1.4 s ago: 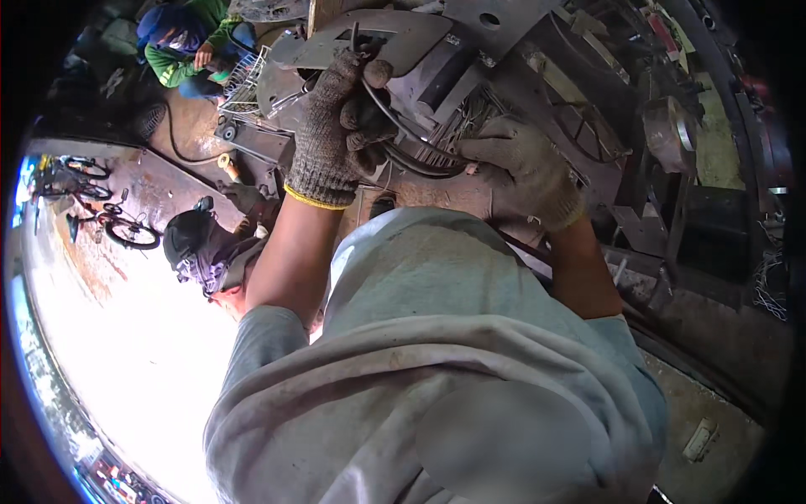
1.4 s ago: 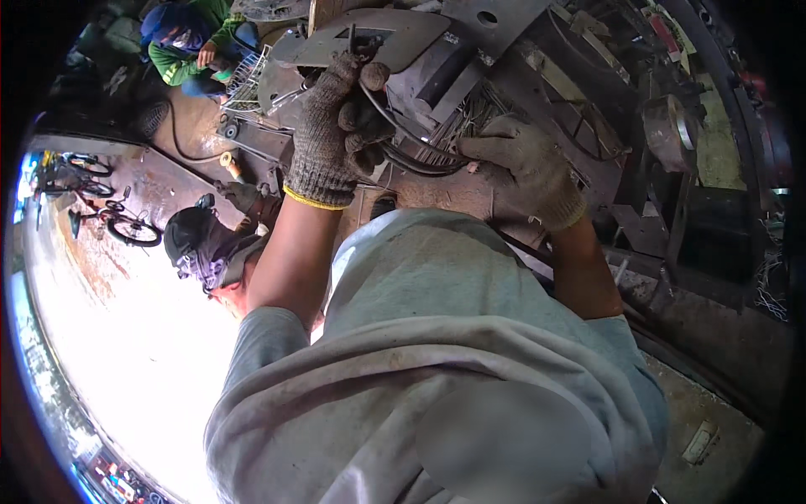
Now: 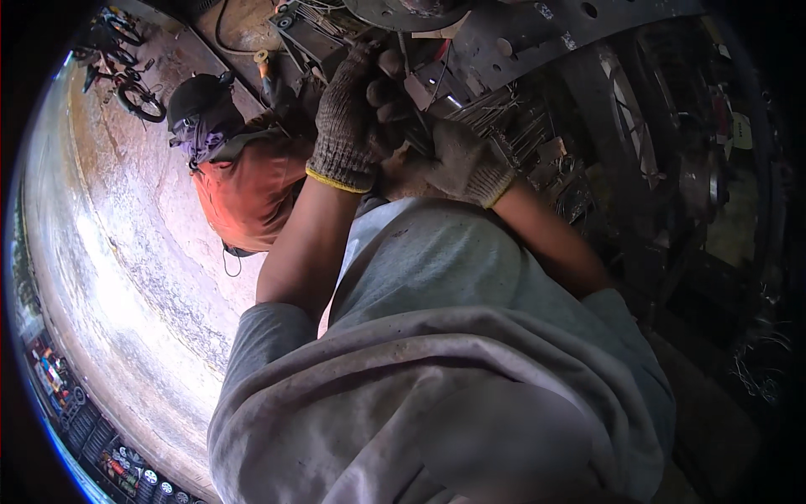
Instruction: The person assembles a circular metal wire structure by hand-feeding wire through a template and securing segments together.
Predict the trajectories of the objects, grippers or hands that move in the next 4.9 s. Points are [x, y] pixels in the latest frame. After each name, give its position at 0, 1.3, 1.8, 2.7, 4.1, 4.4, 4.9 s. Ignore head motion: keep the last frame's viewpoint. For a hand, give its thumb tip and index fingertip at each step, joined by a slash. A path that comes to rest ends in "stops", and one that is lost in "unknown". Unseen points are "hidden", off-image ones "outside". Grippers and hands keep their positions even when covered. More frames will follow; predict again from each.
bunch of curved metal rods: [411, 116] [371, 84] [375, 94] [358, 88] [367, 91] [364, 109] [378, 105]
left hand: [355, 50]/[382, 45] [367, 80]/[388, 65] [344, 73]/[365, 68] [382, 100]/[392, 83] [380, 73]/[389, 75] [371, 88]/[378, 85] [397, 101]/[401, 107]
right hand: [401, 161]/[402, 122] [404, 95]/[393, 90] [396, 96]/[390, 98] [389, 117]/[388, 112] [477, 189]/[477, 184] [486, 201]/[485, 196] [485, 197]/[483, 193]

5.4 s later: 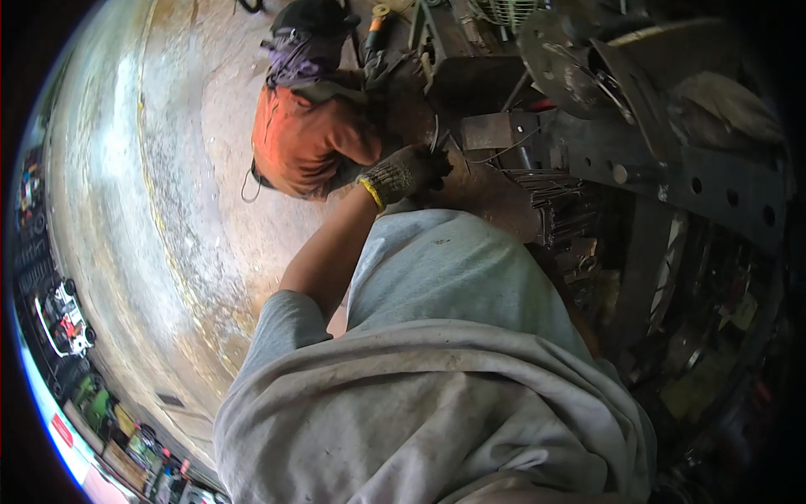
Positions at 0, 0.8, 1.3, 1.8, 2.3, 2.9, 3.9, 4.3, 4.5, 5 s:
bunch of curved metal rods: [437, 145] [337, 302] [307, 344] [252, 329] [211, 291] [168, 216] [206, 35] outside outside hidden
left hand: [448, 162]/[448, 168] [356, 314]/[348, 302] [317, 340]/[316, 339] [257, 326]/[263, 329] [216, 287]/[222, 292] [173, 217]/[175, 223] [204, 39]/[203, 42] outside outside unknown
right hand: [513, 253]/[514, 251] [471, 199]/[470, 194] [397, 192]/[407, 190] [309, 195]/[317, 200] [288, 167]/[292, 173] [271, 170]/[278, 174] [326, 5]/[328, 10] outside outside outside

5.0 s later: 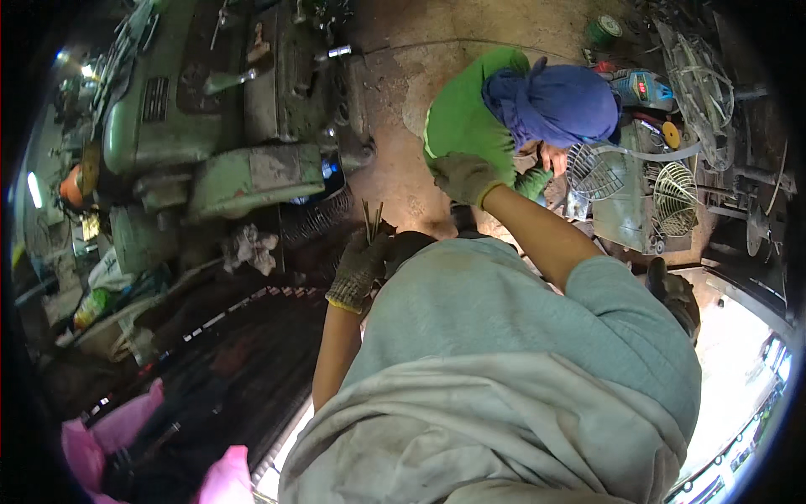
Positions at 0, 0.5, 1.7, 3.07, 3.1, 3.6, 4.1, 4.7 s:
bunch of curved metal rods: [373, 224] [324, 93] hidden hidden hidden hidden hidden hidden
left hand: [386, 236]/[391, 233] [331, 102]/[340, 99] unknown
right hand: [440, 181]/[440, 168] [452, 136]/[464, 136] outside unknown

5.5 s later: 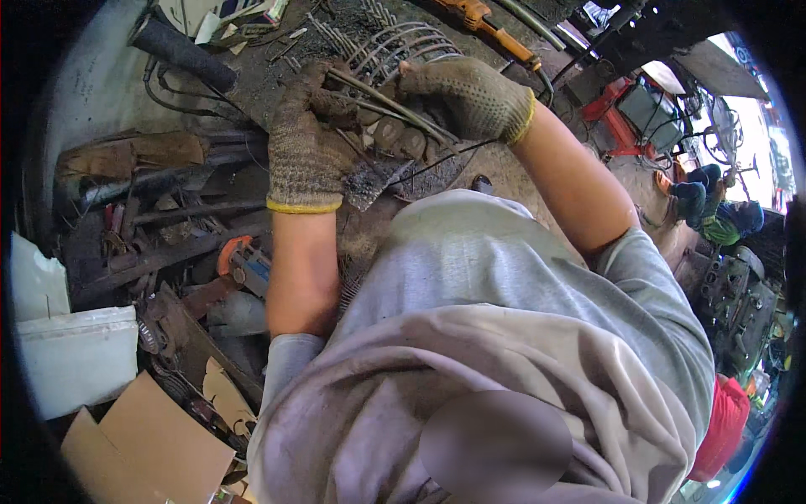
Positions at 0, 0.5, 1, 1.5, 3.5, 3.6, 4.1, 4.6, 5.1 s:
bunch of curved metal rods: [384, 101] [363, 70] [364, 68] [337, 53] [189, 68] [218, 39] hidden hidden hidden
single curved metal rod: hidden hidden hidden hidden outside outside [543, 51] [476, 46] [419, 80]
left hand: [314, 69]/[328, 66] [315, 57]/[333, 58] [364, 73]/[360, 50] [362, 57]/[350, 38] [222, 61]/[232, 62] [233, 45]/[230, 49] [288, 64]/[291, 44] [277, 52]/[266, 35] [384, 166]/[367, 156]
right hand: [404, 105]/[385, 93] [400, 94]/[397, 90] [402, 118]/[394, 100] [404, 83]/[395, 86] [537, 34]/[526, 26] [551, 48]/[539, 37] [568, 85]/[558, 79] [541, 72]/[531, 65] [486, 77]/[471, 58]

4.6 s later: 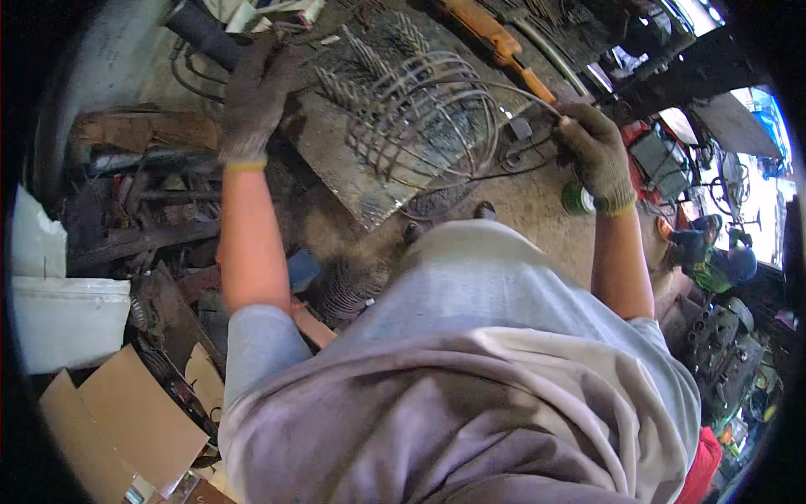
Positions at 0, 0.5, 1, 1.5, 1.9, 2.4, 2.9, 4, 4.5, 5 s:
single curved metal rod: [501, 87] [441, 111] [424, 111] [427, 116] [432, 115] [434, 111] stops
left hand: [306, 62]/[298, 41] [394, 192]/[380, 179] [387, 181]/[375, 175] [390, 198]/[379, 181] [407, 188]/[390, 177] [389, 193]/[375, 186] [400, 185]/[383, 175] [400, 182]/[383, 174] [403, 184]/[388, 174] [390, 190]/[382, 180]
right hand: [559, 122]/[551, 113] [505, 116]/[493, 95] [492, 111]/[491, 96] [496, 113]/[495, 107] [499, 110]/[497, 102] [523, 97]/[493, 102] [503, 106]/[497, 101] stops

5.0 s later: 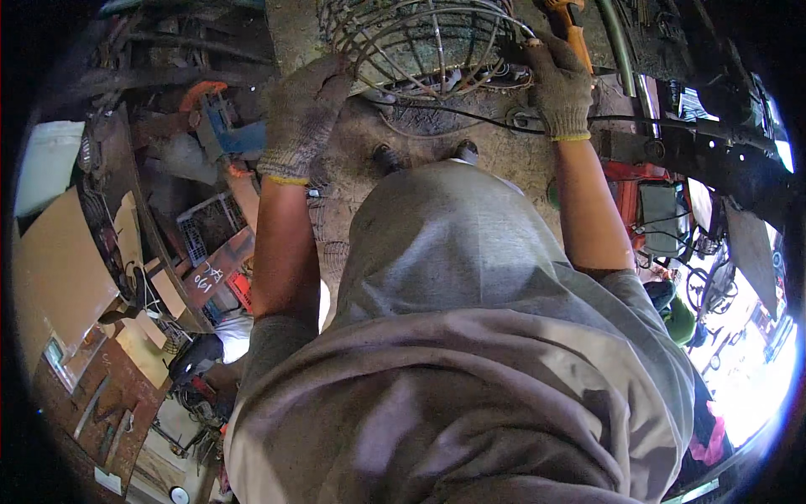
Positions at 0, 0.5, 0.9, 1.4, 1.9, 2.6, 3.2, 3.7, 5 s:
single curved metal rod: [441, 11] [443, 15] [439, 15] [439, 13] [435, 14] [429, 17] [435, 19] [432, 26] [436, 47]
left hand: [344, 78]/[343, 66] [360, 79]/[350, 64] [358, 78]/[349, 65] [358, 79]/[348, 66] [357, 79]/[349, 66] [352, 80]/[341, 66] [352, 81]/[344, 66] [340, 89]/[345, 76] [367, 79]/[362, 74]
right hand: [530, 43]/[530, 38] [532, 44]/[532, 36] [528, 44]/[531, 35] [531, 40]/[531, 31] [528, 40]/[527, 31] [521, 42]/[521, 36] [525, 41]/[526, 33] [641, 42]/[639, 31] outside

